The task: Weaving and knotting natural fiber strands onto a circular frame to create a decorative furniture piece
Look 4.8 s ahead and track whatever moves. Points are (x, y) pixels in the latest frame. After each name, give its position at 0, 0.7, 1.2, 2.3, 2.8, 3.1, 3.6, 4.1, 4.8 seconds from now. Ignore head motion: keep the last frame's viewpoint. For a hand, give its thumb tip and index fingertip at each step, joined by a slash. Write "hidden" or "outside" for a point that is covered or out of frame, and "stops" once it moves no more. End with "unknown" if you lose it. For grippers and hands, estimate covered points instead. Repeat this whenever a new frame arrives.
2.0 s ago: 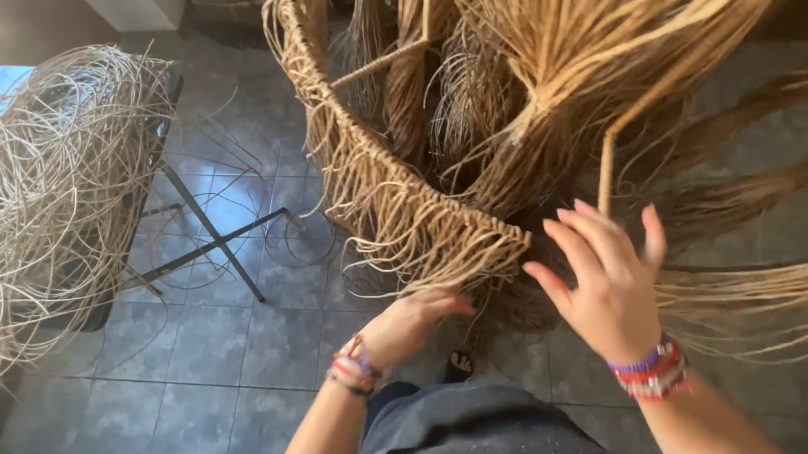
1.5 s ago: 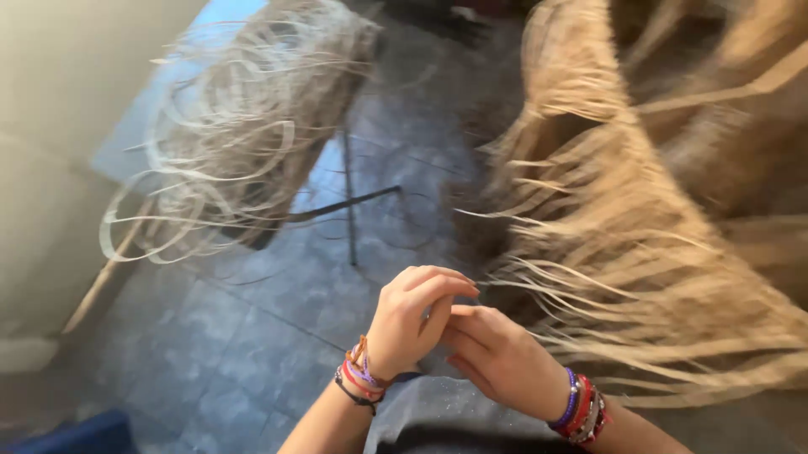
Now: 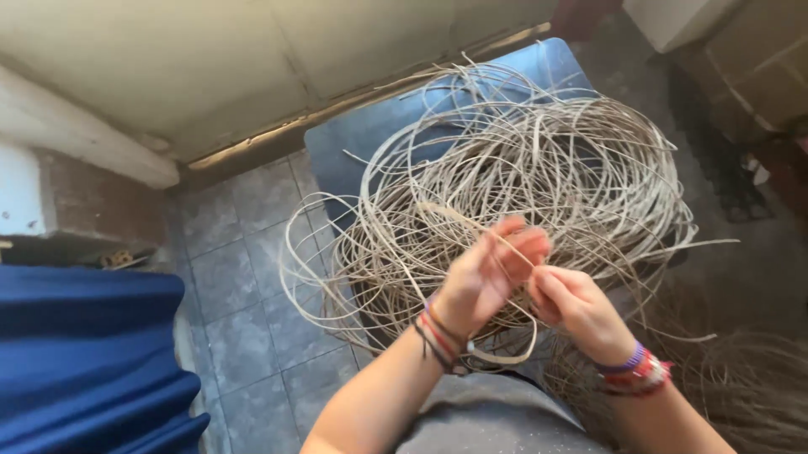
long tan fiber strand: (511, 248) (578, 288) (595, 316) outside outside outside outside outside outside
left hand: (488, 226)/(522, 216) (525, 208)/(574, 226) (569, 248)/(581, 283) (630, 431)/outside outside outside outside outside outside
right hand: (536, 267)/(537, 311) (592, 321)/(602, 331) (613, 356)/(605, 373) outside outside outside outside outside outside

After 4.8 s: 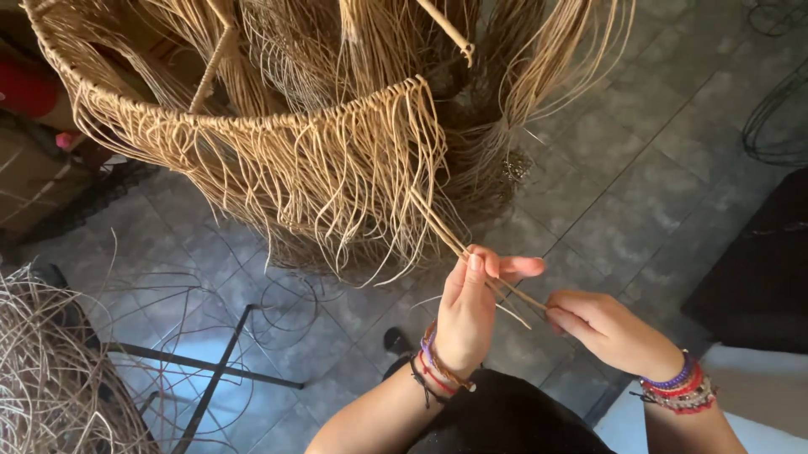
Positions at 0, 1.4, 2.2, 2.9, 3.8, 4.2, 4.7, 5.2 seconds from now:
long tan fiber strand: (511, 289) (526, 172) (498, 190) (495, 188) (476, 197) (474, 160) (412, 56) (446, 88)
left hand: (476, 256)/(496, 278) (534, 193)/(510, 162) (486, 233)/(461, 218) (505, 197)/(482, 186) (438, 222)/(437, 223) (440, 199)/(440, 196) (478, 130)/(443, 101) (473, 131)/(474, 136)
right hand: (549, 311)/(564, 333) (535, 179)/(533, 184) (533, 161)/(539, 164) (504, 182)/(491, 189) (504, 182)/(520, 196) (511, 145)/(519, 146) (441, 43)/(433, 36) (485, 109)/(465, 65)

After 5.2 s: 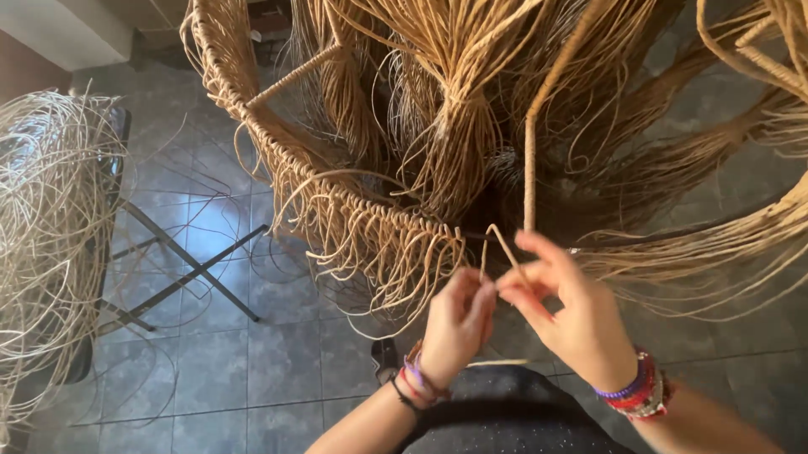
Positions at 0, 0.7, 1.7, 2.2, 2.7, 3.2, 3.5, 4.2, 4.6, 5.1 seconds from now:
long tan fiber strand: (495, 235) (507, 239) (496, 236) (498, 243) (490, 247) (493, 251) (500, 254) (486, 259) (485, 245) (478, 249)
left hand: (495, 287)/(492, 292) (499, 221)/(476, 208) (445, 227)/(453, 215) (357, 225)/(360, 202) (442, 249)/(438, 215) (444, 253)/(458, 238) (463, 247)/(470, 235) (461, 225)/(481, 267) (433, 150)/(458, 179) (411, 131)/(448, 154)
right hand: (510, 290)/(519, 240) (521, 264)/(516, 254) (517, 261)/(507, 266) (515, 274)/(497, 280) (503, 282)/(495, 303) (502, 289)/(485, 293) (504, 284)/(489, 287) (497, 278)/(493, 263) (499, 283)/(478, 267) (492, 292)/(472, 279)

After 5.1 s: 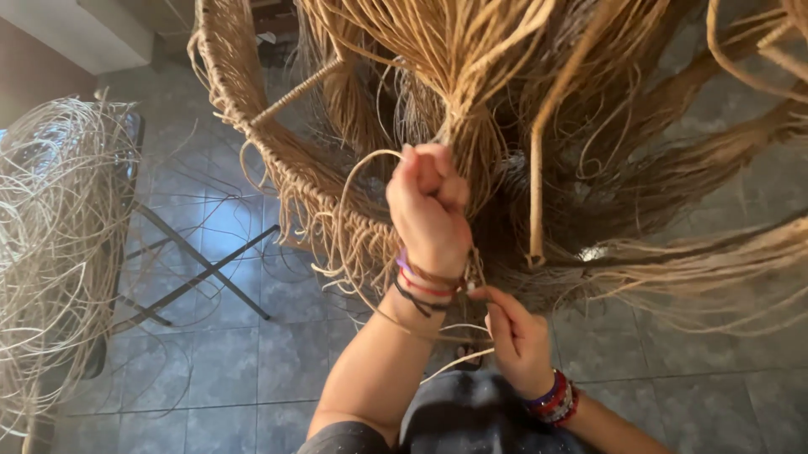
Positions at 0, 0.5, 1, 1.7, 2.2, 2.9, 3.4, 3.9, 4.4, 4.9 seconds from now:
long tan fiber strand: (477, 267) (476, 275) (466, 276) (436, 309) hidden hidden hidden hidden hidden hidden
long tan fiber strand: hidden hidden hidden hidden hidden hidden (20, 231) outside outside outside
left hand: (408, 149)/(446, 173) (431, 312)/(459, 351) (430, 299)/(434, 345) (365, 348)/(402, 333) (94, 349)/(112, 340) outside (16, 256)/(56, 239) outside outside outside
right hand: (492, 308)/(473, 294) (490, 335)/(486, 307) (487, 256)/(486, 249) (462, 315)/(448, 294) (152, 395)/(132, 385) (23, 284)/outside (7, 225)/(0, 229) (35, 184)/(43, 189) (23, 200)/(34, 200) (9, 209)/(33, 208)

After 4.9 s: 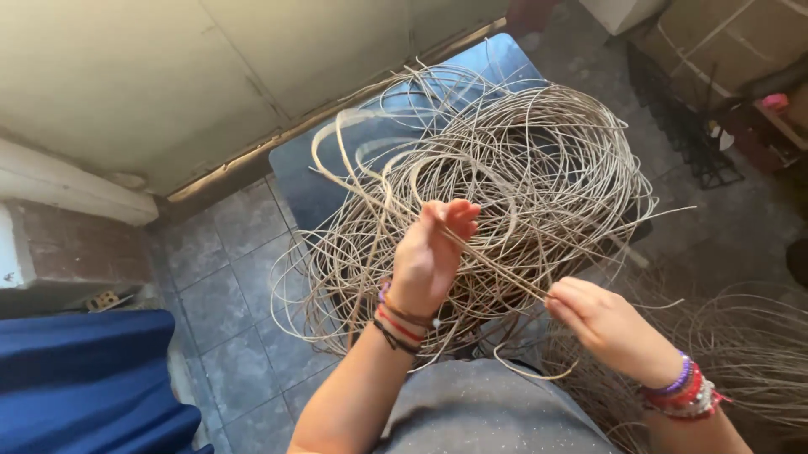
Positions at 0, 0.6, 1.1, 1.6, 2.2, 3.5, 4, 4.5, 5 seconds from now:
long tan fiber strand: (495, 269) (522, 261) (513, 259) (514, 250) (522, 273) outside outside outside outside
left hand: (437, 204)/(453, 225) (479, 222)/(500, 241) (491, 223)/(510, 232) (437, 198)/(460, 196) (485, 235)/(513, 218) outside outside outside outside
right hand: (543, 301)/(550, 312) (560, 296)/(548, 282) (538, 287)/(528, 285) (576, 309)/(562, 317) (560, 300)/(541, 298) outside outside outside outside

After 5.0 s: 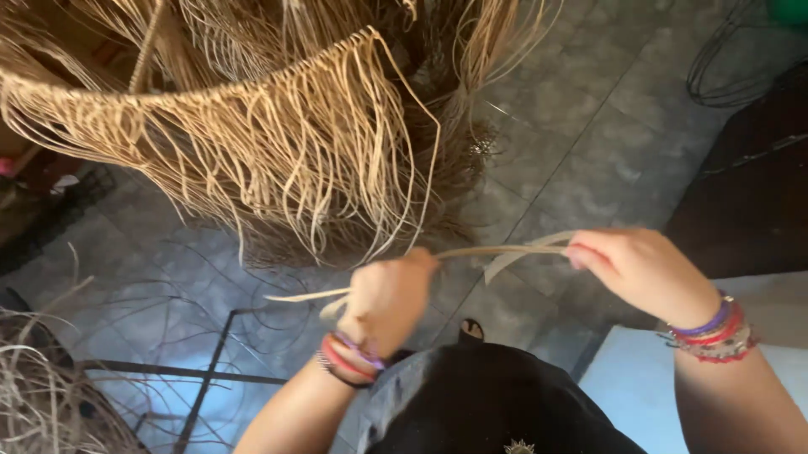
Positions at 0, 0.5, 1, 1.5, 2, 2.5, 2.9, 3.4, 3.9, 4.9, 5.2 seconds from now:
long tan fiber strand: (502, 250) (483, 207) (457, 162) (458, 111) (433, 107) outside (399, 44) (414, 38) (418, 27) (412, 39) (423, 40)
left hand: (429, 272)/(422, 274) (416, 248)/(413, 247) (412, 200)/(415, 200) (444, 135)/(441, 140) (417, 155)/(415, 170) (419, 76)/(403, 52) (421, 79)/(407, 76) (442, 44)/(440, 54) (377, 21)/(371, 12) (346, 63)/(346, 48) (399, 36)/(392, 12)
right hand: (568, 257)/(571, 269) (537, 202)/(549, 212) (493, 150)/(502, 159) (479, 102)/(484, 102) (466, 70)/(470, 70) outside (410, 39)/outside (451, 76)/(445, 79) (439, 43)/(432, 51) (434, 64)/(429, 75) (433, 61)/(430, 79)

